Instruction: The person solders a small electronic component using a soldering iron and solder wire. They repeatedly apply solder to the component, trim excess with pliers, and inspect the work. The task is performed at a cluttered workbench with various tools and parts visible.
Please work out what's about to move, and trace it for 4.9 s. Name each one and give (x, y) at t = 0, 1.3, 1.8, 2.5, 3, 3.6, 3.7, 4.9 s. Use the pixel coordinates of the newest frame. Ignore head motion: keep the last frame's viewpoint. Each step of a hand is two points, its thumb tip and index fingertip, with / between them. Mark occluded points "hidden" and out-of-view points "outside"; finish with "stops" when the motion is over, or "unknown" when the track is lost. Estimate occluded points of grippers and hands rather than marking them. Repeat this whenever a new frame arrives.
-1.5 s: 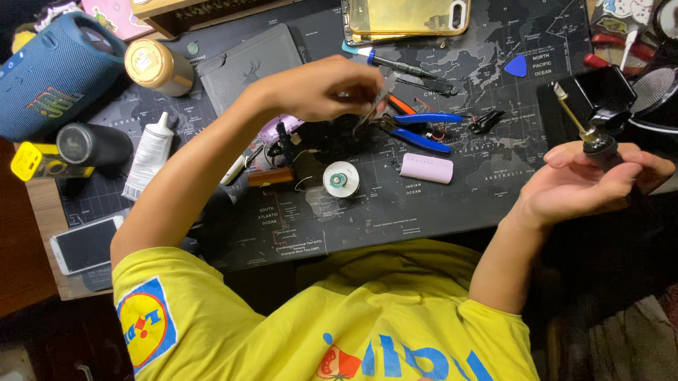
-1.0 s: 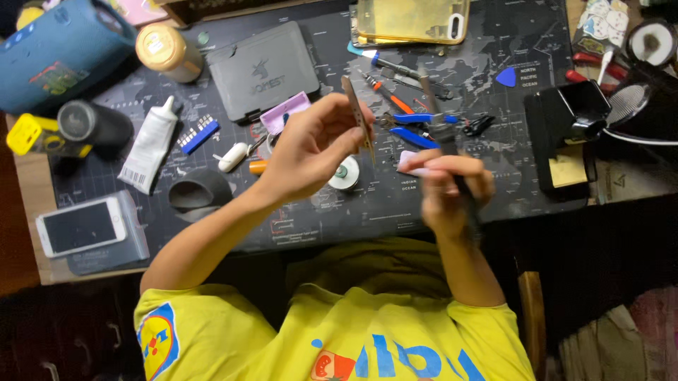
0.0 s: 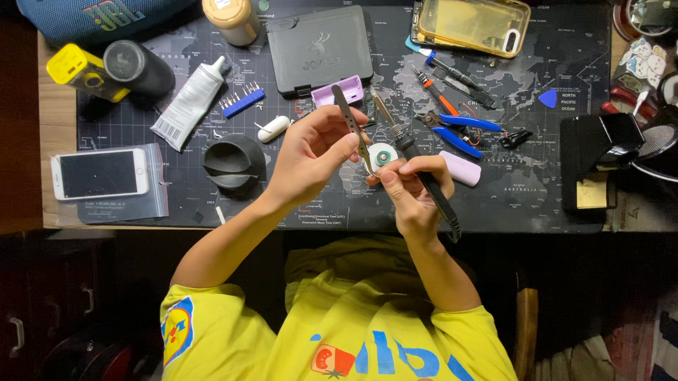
black soldering iron: (411, 156) (440, 206) (445, 217) (437, 198) (430, 202) (422, 205) (421, 204) (416, 206)
curved metal tweezers: (352, 126) (323, 169) (333, 164) (322, 163) (316, 123) (345, 113) stops
left hand: (360, 137)/(366, 117) (325, 170)/(326, 159) (341, 167)/(339, 154) (326, 165)/(326, 152) (322, 124)/(323, 110) (348, 122)/(357, 107) stops
right hand: (386, 171)/(406, 170) (440, 211)/(439, 201) (457, 231)/(458, 223) (456, 197)/(452, 197) (448, 201)/(446, 203) (442, 202)/(423, 227) (441, 199)/(417, 227) (435, 211)/(410, 227)

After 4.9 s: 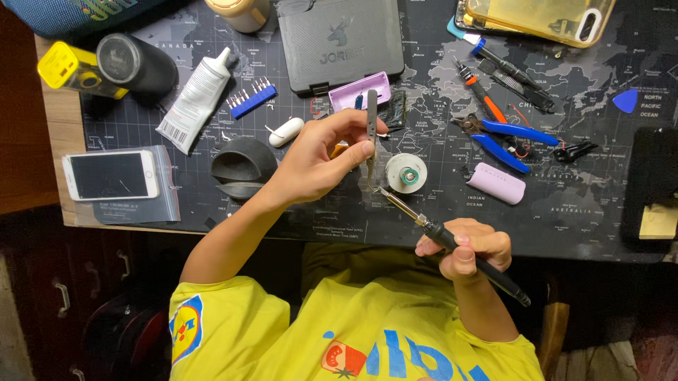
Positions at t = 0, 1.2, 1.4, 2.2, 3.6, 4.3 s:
black soldering iron: (444, 238) (438, 241) (438, 240) (436, 240) (443, 237) (426, 240)
curved metal tweezers: (371, 133) (370, 137) (369, 137) (367, 138) (352, 212) (352, 216)
left hand: (372, 145)/(385, 127) (368, 144)/(379, 131) (369, 144)/(378, 130) (368, 144)/(377, 131) (340, 214)/(349, 231) (340, 217)/(350, 234)
right hand: (466, 252)/(436, 257) (446, 254)/(444, 248) (443, 255)/(437, 250) (449, 255)/(445, 248) (467, 243)/(453, 244) (436, 264)/(433, 251)

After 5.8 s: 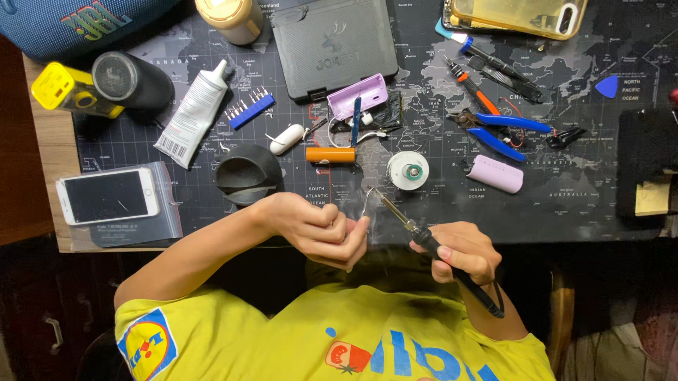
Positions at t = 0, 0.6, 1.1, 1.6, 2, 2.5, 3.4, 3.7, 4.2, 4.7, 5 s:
black soldering iron: (428, 242) (426, 243) (433, 253) (417, 254) (416, 255) (416, 255) (415, 257) stops
right hand: (437, 267)/(436, 253) (435, 266)/(434, 254) (442, 282)/(442, 267) (416, 280)/(423, 270) (416, 284)/(423, 271) (418, 283)/(423, 271) (414, 283)/(420, 271) stops

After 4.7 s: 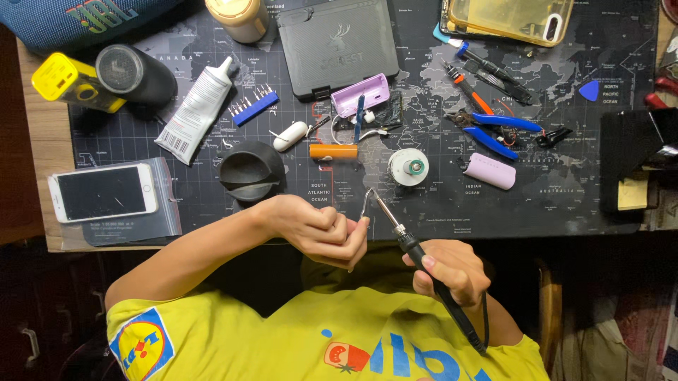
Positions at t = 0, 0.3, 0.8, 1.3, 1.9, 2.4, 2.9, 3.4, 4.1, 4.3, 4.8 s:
black soldering iron: (414, 251) (414, 252) (417, 252) (483, 212) (494, 196) (491, 205) (483, 208) (478, 209) (481, 207) (487, 207) (487, 208)
curved metal tweezers: (361, 217) (363, 217) (362, 217) (369, 152) (405, 122) stops
left hand: (353, 221)/(360, 236) (353, 222)/(362, 236) (351, 223)/(363, 238) (375, 154)/(388, 158) (411, 126)/(417, 113) (406, 130)/(414, 113) (402, 129)/(408, 112) (404, 130)/(409, 116) (404, 128)/(408, 114) (406, 122)/(410, 107) (404, 129)/(408, 114)
right hand: (413, 274)/(418, 264) (414, 277)/(419, 265) (415, 275)/(421, 264) (484, 237)/(494, 227) (505, 211)/(507, 207) (514, 219)/(509, 214) (506, 226)/(498, 218) (495, 224)/(492, 216) (493, 218)/(492, 217) (503, 221)/(500, 217) (505, 225)/(502, 219)

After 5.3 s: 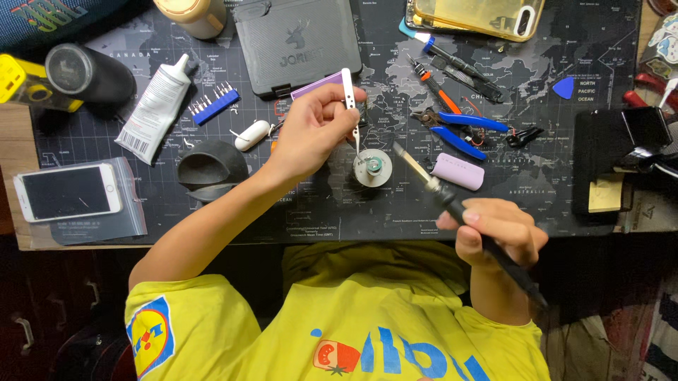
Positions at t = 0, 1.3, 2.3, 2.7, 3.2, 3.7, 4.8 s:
black soldering iron: (452, 206) (408, 151) (410, 154) (410, 157) (405, 161) (395, 163) (397, 148)
curved metal tweezers: (352, 111) (342, 123) (340, 121) (341, 123) (341, 123) (341, 124) (333, 121)
left hand: (358, 115)/(365, 94) (347, 129)/(355, 109) (345, 130)/(356, 109) (346, 131)/(355, 110) (346, 131)/(355, 111) (345, 131)/(356, 110) (343, 129)/(349, 108)
right hand: (457, 232)/(462, 221) (380, 175)/(398, 179) (378, 173)/(400, 185) (385, 171)/(405, 181) (375, 178)/(396, 193) (366, 176)/(380, 192) (386, 171)/(388, 179)

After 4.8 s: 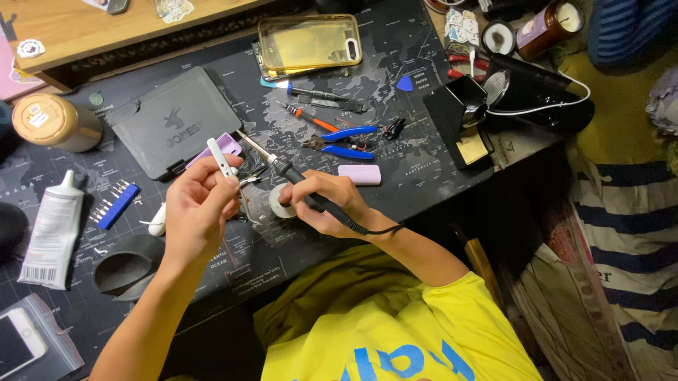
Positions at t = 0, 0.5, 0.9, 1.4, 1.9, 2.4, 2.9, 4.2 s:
black soldering iron: (293, 177) (295, 179) (293, 179) (304, 172) (342, 162) (364, 192) (359, 210) (309, 196)
curved metal tweezers: (229, 176) (231, 176) (236, 174) (240, 172) (247, 170) (257, 167) (260, 170) (269, 179)
left hand: (240, 179)/(239, 161) (241, 180)/(240, 160) (244, 178)/(243, 157) (248, 175)/(246, 156) (255, 173)/(255, 155) (263, 170)/(262, 150) (263, 172)/(264, 153) (276, 185)/(278, 162)
right hand: (295, 199)/(296, 204) (290, 200)/(291, 203) (291, 201)/(296, 206) (291, 197)/(302, 200) (364, 199)/(345, 183) (388, 205)/(382, 189) (381, 216)/(378, 207) (298, 219)/(314, 225)

